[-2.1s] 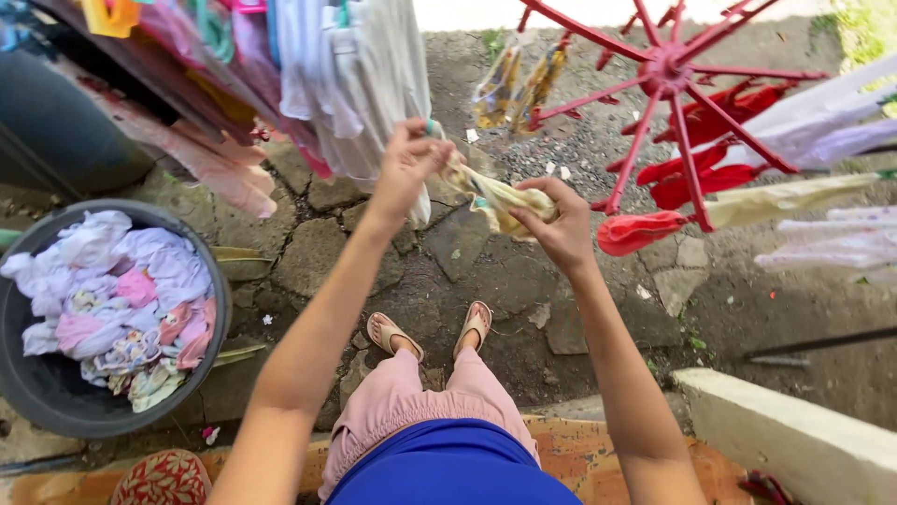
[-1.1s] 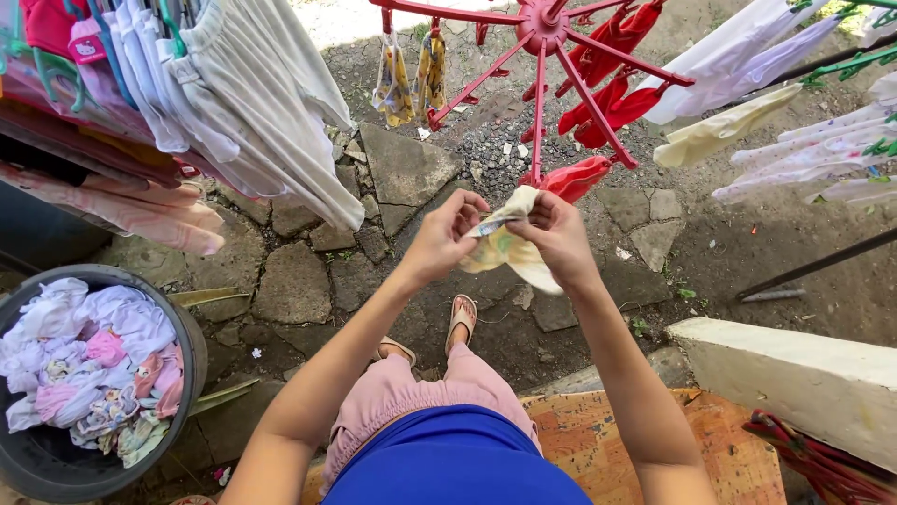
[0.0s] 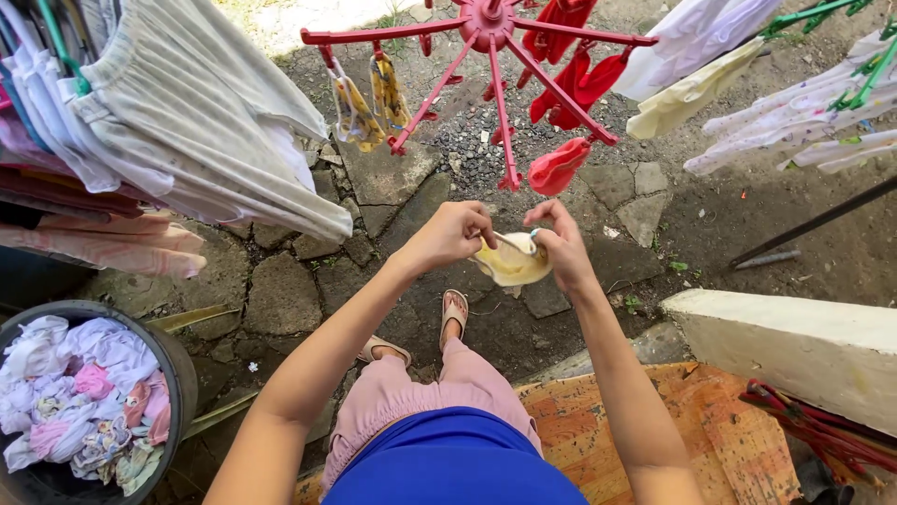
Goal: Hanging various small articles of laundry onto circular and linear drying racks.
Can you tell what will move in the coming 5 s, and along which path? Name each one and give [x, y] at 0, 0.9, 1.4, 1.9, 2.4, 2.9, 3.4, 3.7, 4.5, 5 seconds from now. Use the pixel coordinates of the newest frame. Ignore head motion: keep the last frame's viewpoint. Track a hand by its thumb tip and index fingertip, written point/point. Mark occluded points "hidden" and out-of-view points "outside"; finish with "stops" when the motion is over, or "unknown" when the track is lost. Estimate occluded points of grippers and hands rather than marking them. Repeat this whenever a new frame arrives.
pale yellow underwear: [513, 260] [455, 215] [456, 184] [451, 200] [422, 217] stops
white underwear with printed label: hidden hidden hidden hidden hidden hidden hidden [125, 390] [14, 426] outside
left hand: [475, 245]/[495, 246] [430, 170]/[419, 152] [425, 162]/[419, 142] [431, 169]/[413, 126] [266, 247]/[246, 227] [113, 426]/[102, 425] [161, 448]/[150, 448] [163, 403]/[166, 405] [10, 436]/outside outside
right hand: [537, 238]/[535, 221] [448, 180]/[458, 180] [447, 150]/[446, 143] [472, 194]/[470, 172] [437, 226]/[437, 222] [228, 367]/[225, 364] [106, 448]/[110, 444] [100, 437]/[104, 435] [52, 419]/[42, 404] outside

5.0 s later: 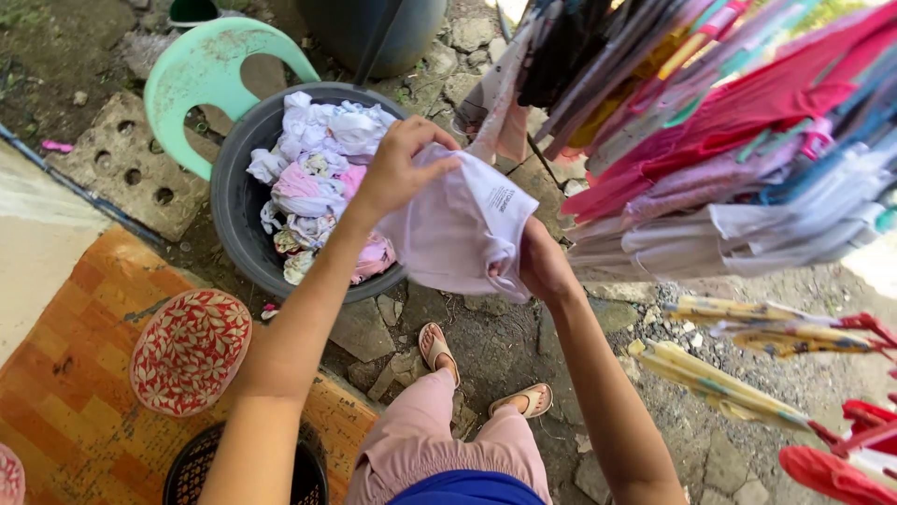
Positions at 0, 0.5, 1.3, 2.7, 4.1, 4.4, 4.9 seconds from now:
white underwear with printed label: [460, 224] [572, 224] [780, 411] outside outside outside outside
left hand: [457, 164]/[453, 150] [552, 263]/[549, 251] [817, 357]/[801, 346] outside outside outside outside
right hand: [522, 214]/[490, 215] [596, 220]/[588, 203] [840, 447]/[841, 421] outside outside outside outside

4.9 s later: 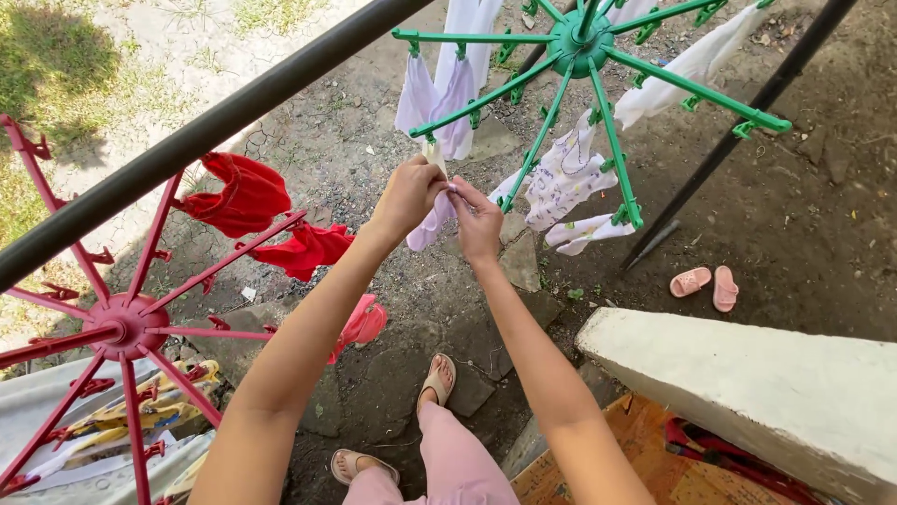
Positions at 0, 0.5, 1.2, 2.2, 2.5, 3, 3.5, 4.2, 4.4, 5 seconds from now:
white underwear with printed label: [432, 220] [437, 215] [469, 199] [468, 200] [468, 166] [468, 166] hidden hidden hidden hidden
green circular clip hanger: [580, 43] [581, 63] [577, 72] [556, 47] [561, 18] stops
left hand: [446, 185]/[442, 181] [483, 136]/[467, 97] [480, 161]/[470, 150] [474, 170]/[471, 119] [432, 194]/[426, 146] [149, 457]/[144, 437] outside outside outside outside
right hand: [447, 196]/[448, 183] [445, 184]/[445, 186] [490, 164]/[492, 161] [485, 151]/[484, 145] [476, 183]/[486, 169] [187, 401]/[174, 391] outside outside outside outside

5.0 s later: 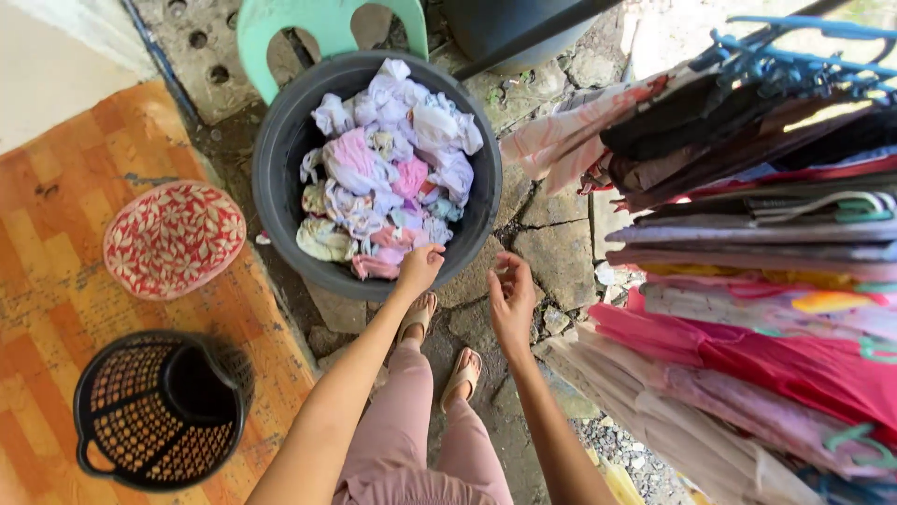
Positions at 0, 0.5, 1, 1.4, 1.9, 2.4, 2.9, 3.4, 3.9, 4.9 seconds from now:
pale lilac underwear: [451, 174] [452, 163] [482, 165] [477, 184] [514, 213] [463, 219] [524, 263] [646, 471] outside outside
left hand: [444, 256]/[443, 247] [463, 191]/[452, 171] [477, 189]/[490, 169] [468, 175]/[470, 160] [477, 211]/[479, 185] [429, 119]/[438, 139] [501, 192]/[523, 115] [625, 359]/[695, 323] outside outside
right hand: [491, 271]/[499, 257] [492, 242]/[503, 230] [468, 209]/[490, 189] [495, 199]/[499, 196] [564, 228]/[568, 221] [504, 239]/[511, 239] [590, 275]/[589, 258] outside/[668, 486] outside outside

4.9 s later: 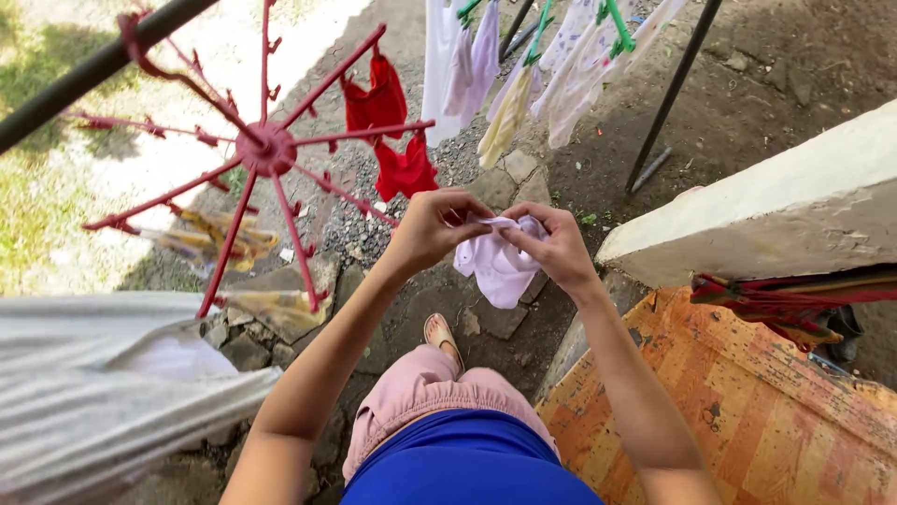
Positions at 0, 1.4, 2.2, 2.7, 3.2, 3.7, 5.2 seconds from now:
pale lilac underwear: [500, 261] [511, 33] [501, 37] [503, 29] [501, 28] [494, 36] hidden
green circular clip hanger: [596, 17] outside outside outside outside outside outside
left hand: [488, 229]/[489, 217] outside outside outside outside outside [234, 324]/[214, 320]
right hand: [503, 234]/[499, 225] [514, 17]/[513, 20] [495, 17]/[492, 13] [501, 1]/outside outside outside [281, 216]/[262, 193]

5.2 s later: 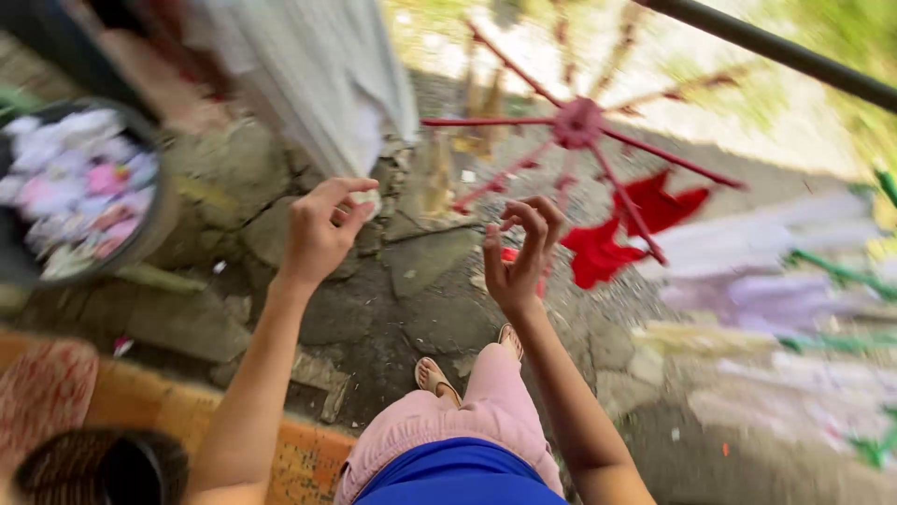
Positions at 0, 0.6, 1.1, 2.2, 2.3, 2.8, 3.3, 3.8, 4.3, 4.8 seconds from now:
white ribbed garment: hidden [74, 138] [74, 138] [74, 138] [74, 138] [62, 146] outside outside outside [158, 207]
left hand: [371, 202]/[371, 184] [77, 280]/[73, 268] [54, 228]/[48, 219] [152, 183]/[172, 183] [150, 188]/[177, 184] [133, 190]/[150, 194] outside [39, 134]/[68, 131] [200, 148]/[222, 148] [301, 339]/[305, 331]
right hand: [490, 225]/[511, 206] [129, 209]/[108, 176] [44, 150]/[25, 120] [66, 134]/[65, 120] [74, 136]/[73, 122] [75, 134]/[75, 119] [46, 106]/[84, 113] [108, 64]/[92, 58] [197, 184]/[227, 177] [309, 230]/[312, 240]

